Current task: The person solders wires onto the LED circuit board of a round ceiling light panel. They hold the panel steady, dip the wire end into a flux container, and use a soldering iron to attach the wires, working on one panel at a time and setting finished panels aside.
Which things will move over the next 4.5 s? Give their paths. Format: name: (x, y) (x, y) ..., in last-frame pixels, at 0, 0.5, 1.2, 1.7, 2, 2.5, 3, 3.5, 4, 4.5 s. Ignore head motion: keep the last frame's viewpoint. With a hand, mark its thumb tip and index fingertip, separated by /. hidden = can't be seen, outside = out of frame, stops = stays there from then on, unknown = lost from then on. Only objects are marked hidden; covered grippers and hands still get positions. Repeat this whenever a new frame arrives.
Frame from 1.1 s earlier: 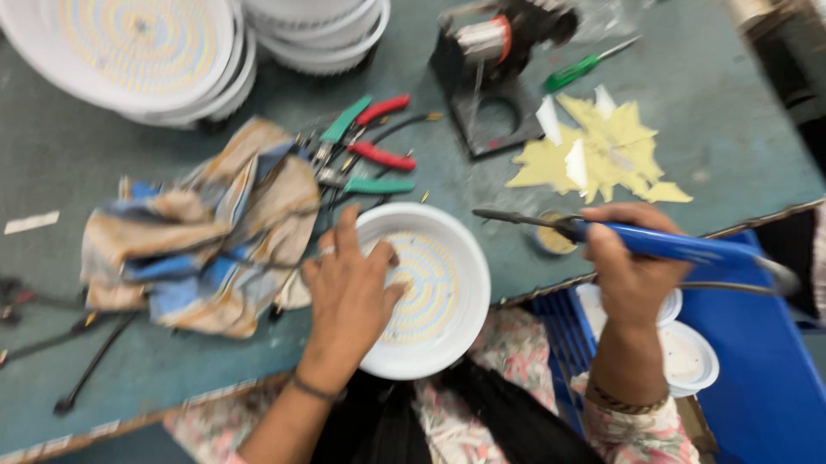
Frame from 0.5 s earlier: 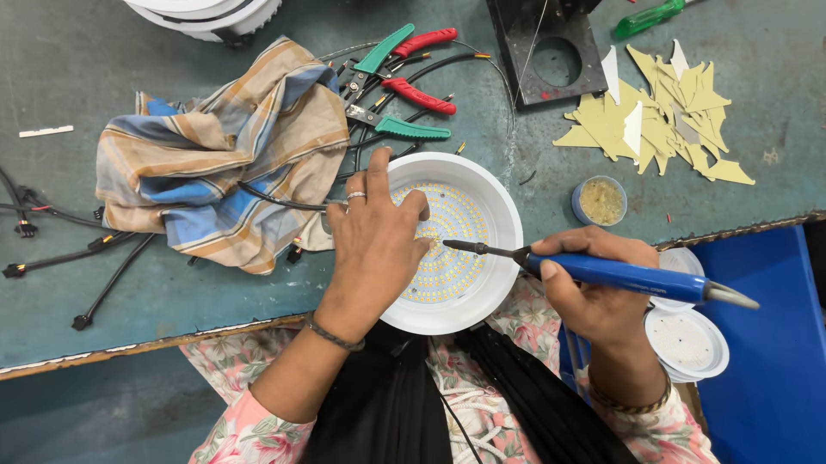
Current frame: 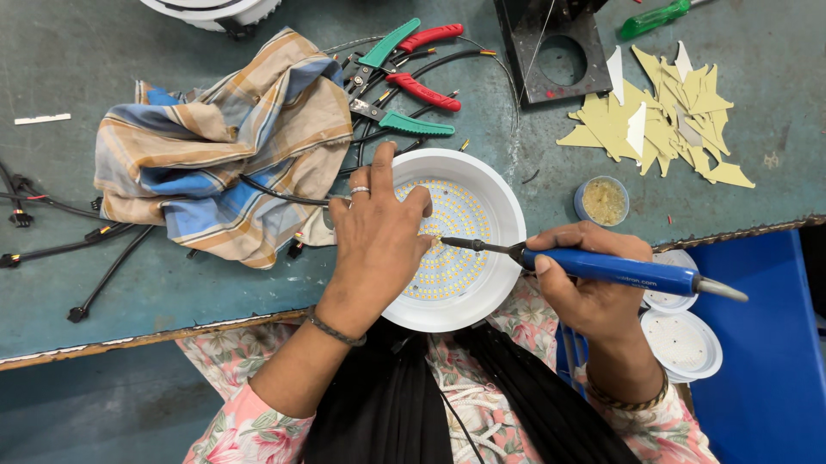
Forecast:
blue soldering iron: (600, 267) (620, 269) (640, 276) (583, 283) (572, 282) (569, 277) (629, 272) outside hidden hidden
round white LED light panel: (436, 240) (436, 241) (429, 245) (416, 250) (416, 251) (417, 250) (421, 248) (422, 245) (385, 204) outside
left hand: (433, 245)/(422, 207) (432, 246)/(421, 210) (428, 246)/(419, 212) (415, 254)/(413, 216) (414, 254)/(412, 217) (416, 255)/(414, 217) (421, 252)/(415, 217) (419, 235)/(406, 177) (258, 200)/(227, 169) outside
right hand: (541, 257)/(541, 243) (562, 258)/(562, 241) (578, 261)/(579, 251) (526, 272)/(527, 259) (516, 272)/(517, 258) (513, 269)/(516, 256) (562, 257)/(561, 244) (784, 8)/(796, 19) (621, 63)/(625, 40) (505, 131)/(503, 115)

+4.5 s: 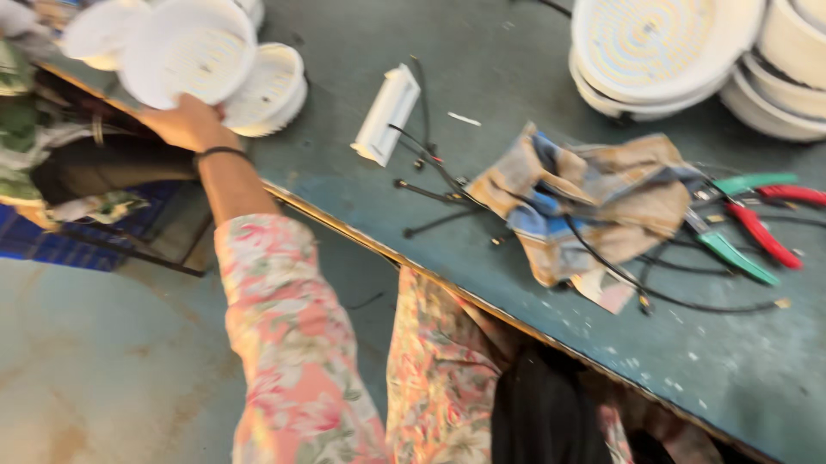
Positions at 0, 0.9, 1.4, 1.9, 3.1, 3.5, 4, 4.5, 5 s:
round white LED light panel: (190, 52) (244, 84) (244, 84) hidden hidden hidden hidden hidden hidden
round white LED light panel: (662, 35) (662, 35) hidden hidden (632, 359) (632, 351) (598, 332) (601, 365) (611, 374)
right hand: (806, 320)/(808, 303) (674, 374)/(678, 365) (658, 380)/(660, 373) (656, 383)/(666, 368) (674, 418)/(739, 368) (683, 421)/(743, 352) (721, 387)/(702, 339) (663, 374)/(640, 356) (672, 382)/(657, 363)

